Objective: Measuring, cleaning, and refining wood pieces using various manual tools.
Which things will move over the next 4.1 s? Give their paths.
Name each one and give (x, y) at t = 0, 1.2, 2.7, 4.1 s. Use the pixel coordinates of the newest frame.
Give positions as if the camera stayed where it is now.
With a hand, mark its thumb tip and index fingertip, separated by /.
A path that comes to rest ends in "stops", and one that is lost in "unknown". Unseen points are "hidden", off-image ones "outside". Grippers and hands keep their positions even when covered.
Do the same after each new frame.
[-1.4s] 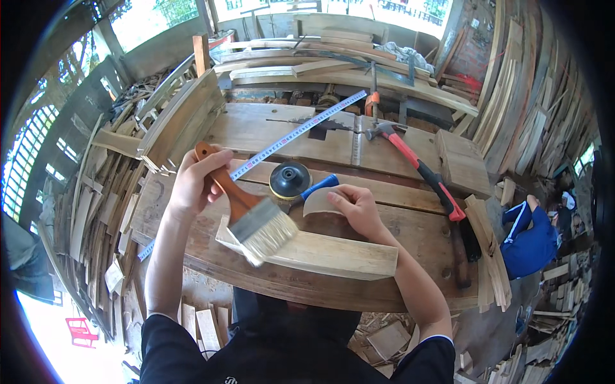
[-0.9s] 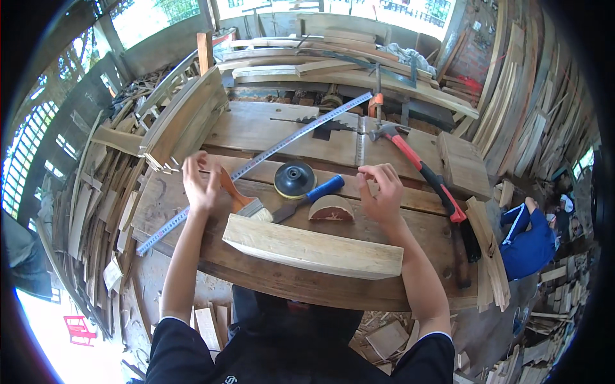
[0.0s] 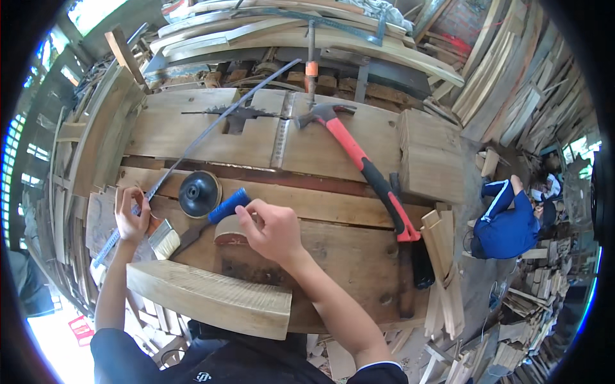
left hand: (142, 199)/(140, 193) (162, 249)/(155, 245) (154, 212)/(151, 222) (150, 227)/(148, 232)
right hand: (239, 209)/(248, 215) (347, 80)/(342, 66) (396, 324)/(389, 324) (340, 320)/(335, 321)

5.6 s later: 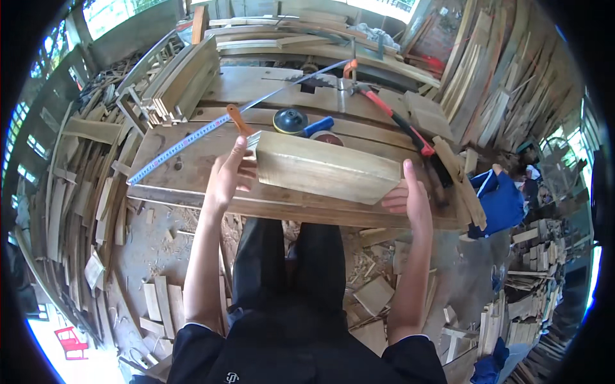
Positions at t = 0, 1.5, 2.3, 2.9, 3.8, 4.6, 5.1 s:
curved rectangular wood block: (327, 168) (315, 209) (317, 205) (316, 206) (317, 212) (318, 204) (319, 204)
chisel with blue handle: (307, 131) (306, 135) (246, 224) (271, 210) (277, 208) (281, 197) (285, 193)
left hand: (239, 136)/(252, 156) (297, 143)/(296, 134) (250, 242)/(231, 228) (271, 231)/(268, 213) (278, 236)/(272, 218) (283, 219)/(281, 200) (285, 215)/(283, 198)
right hand: (405, 161)/(387, 190) (373, 178)/(371, 173) (366, 193)/(371, 174) (356, 195)/(368, 175) (317, 188)/(337, 161) (320, 176)/(332, 156) (322, 174)/(329, 156)

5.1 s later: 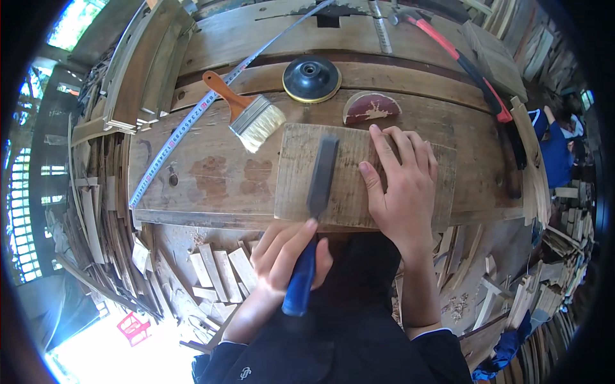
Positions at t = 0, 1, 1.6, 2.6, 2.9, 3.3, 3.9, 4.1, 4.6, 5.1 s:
chisel with blue handle: (312, 226) (305, 245) (299, 240) (292, 238) (298, 225) (292, 207) (276, 257) (275, 246) (275, 238) (283, 213)
left hand: (318, 242)/(311, 226) (312, 256)/(305, 243) (307, 252)/(301, 236) (302, 245)/(292, 231) (304, 231)/(299, 217) (298, 214)/(293, 202) (286, 326)/(263, 264) (268, 292)/(254, 276) (278, 278)/(263, 250) (285, 256)/(272, 222)
right hand: (368, 163)/(377, 130) (365, 162)/(377, 130) (366, 162)/(378, 129) (366, 163)/(376, 130) (369, 160)/(383, 128) (369, 161)/(381, 128) (328, 213)/(334, 125) (331, 205)/(342, 118) (331, 205)/(340, 120) (331, 205)/(342, 124)

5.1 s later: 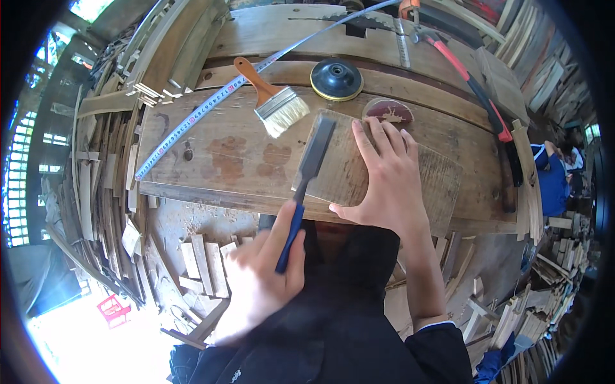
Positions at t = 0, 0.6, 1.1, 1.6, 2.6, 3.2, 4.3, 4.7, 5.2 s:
curved rectangular wood block: (376, 171) (375, 169) (379, 173) (373, 179) (376, 169) (385, 160) (392, 153) stops
chisel with blue handle: (300, 195) (293, 207) (299, 182) (289, 203) (321, 244) (349, 185) (362, 193) (362, 243) (393, 195)
left hand: (296, 238)/(289, 200) (290, 248)/(282, 211) (297, 224)/(288, 185) (286, 243)/(275, 207) (304, 287)/(307, 250) (336, 224)/(337, 188) (342, 237)/(348, 198) (342, 288)/(350, 248) (376, 237)/(383, 194)
right hand: (341, 197)/(361, 123) (339, 196)/(360, 121) (339, 198)/(362, 123) (357, 229)/(374, 131) (372, 211)/(409, 142) (383, 198)/(424, 139) (381, 190)/(429, 137) (406, 218)/(443, 147) (402, 213)/(449, 153)

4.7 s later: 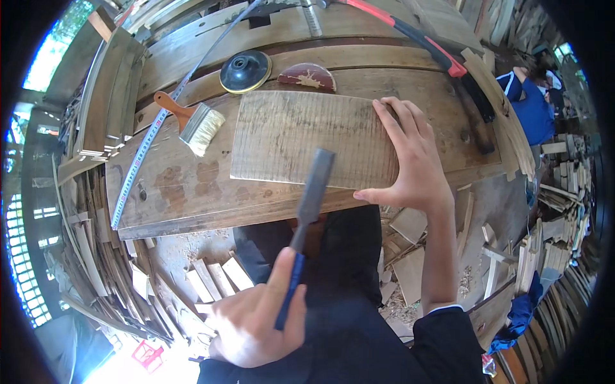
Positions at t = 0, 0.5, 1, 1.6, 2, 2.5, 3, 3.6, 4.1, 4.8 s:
chisel with blue handle: (300, 238) (320, 178) (304, 214) (290, 240) (296, 221) (312, 203) (322, 198) (310, 218) (341, 170) (320, 172)
left hand: (293, 289)/(283, 248) (315, 228)/(303, 181) (300, 268)/(288, 223) (277, 288)/(272, 251) (284, 263)/(281, 228) (299, 248)/(296, 208) (309, 249)/(307, 203) (296, 268)/(296, 220) (329, 219)/(327, 170) (304, 221)/(303, 175)
right hand: (360, 194)/(378, 104) (354, 191)/(387, 109) (330, 214)/(378, 154) (394, 134)/(415, 110) (399, 85)/(395, 79) (396, 78)/(388, 72) (393, 75)/(385, 73) (399, 77)/(393, 80) (399, 77)/(395, 79) (394, 80)/(390, 83)

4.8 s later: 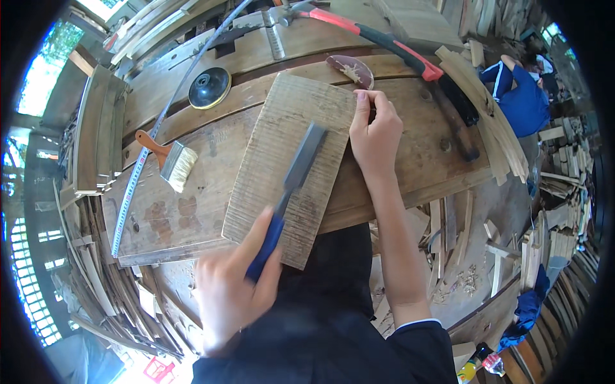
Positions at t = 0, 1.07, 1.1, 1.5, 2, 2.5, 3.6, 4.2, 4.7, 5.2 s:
curved rectangular wood block: (290, 167) (287, 168) (287, 168) (290, 155) (286, 157) (289, 143) (294, 145) (279, 149) (284, 148) hidden
chisel with blue handle: (283, 204) (251, 311) (250, 310) (246, 287) (226, 285) (218, 287) (226, 255) (218, 255) (202, 230) (203, 229)
left hand: (271, 252)/(265, 210) (245, 341)/(242, 317) (245, 342)/(243, 317) (241, 317)/(236, 292) (220, 318)/(218, 290) (213, 320)/(208, 292) (226, 292)/(217, 264) (219, 287)/(210, 262) (205, 265)/(195, 237) (205, 266)/(194, 237)
right hand: (362, 94)/(359, 96) (349, 98)/(356, 88) (350, 97)/(357, 87) (359, 90)/(367, 81) (359, 93)/(359, 85) (369, 85)/(370, 76) (386, 131)/(397, 136) (298, 199)/(320, 123) (278, 183)/(280, 112) unknown

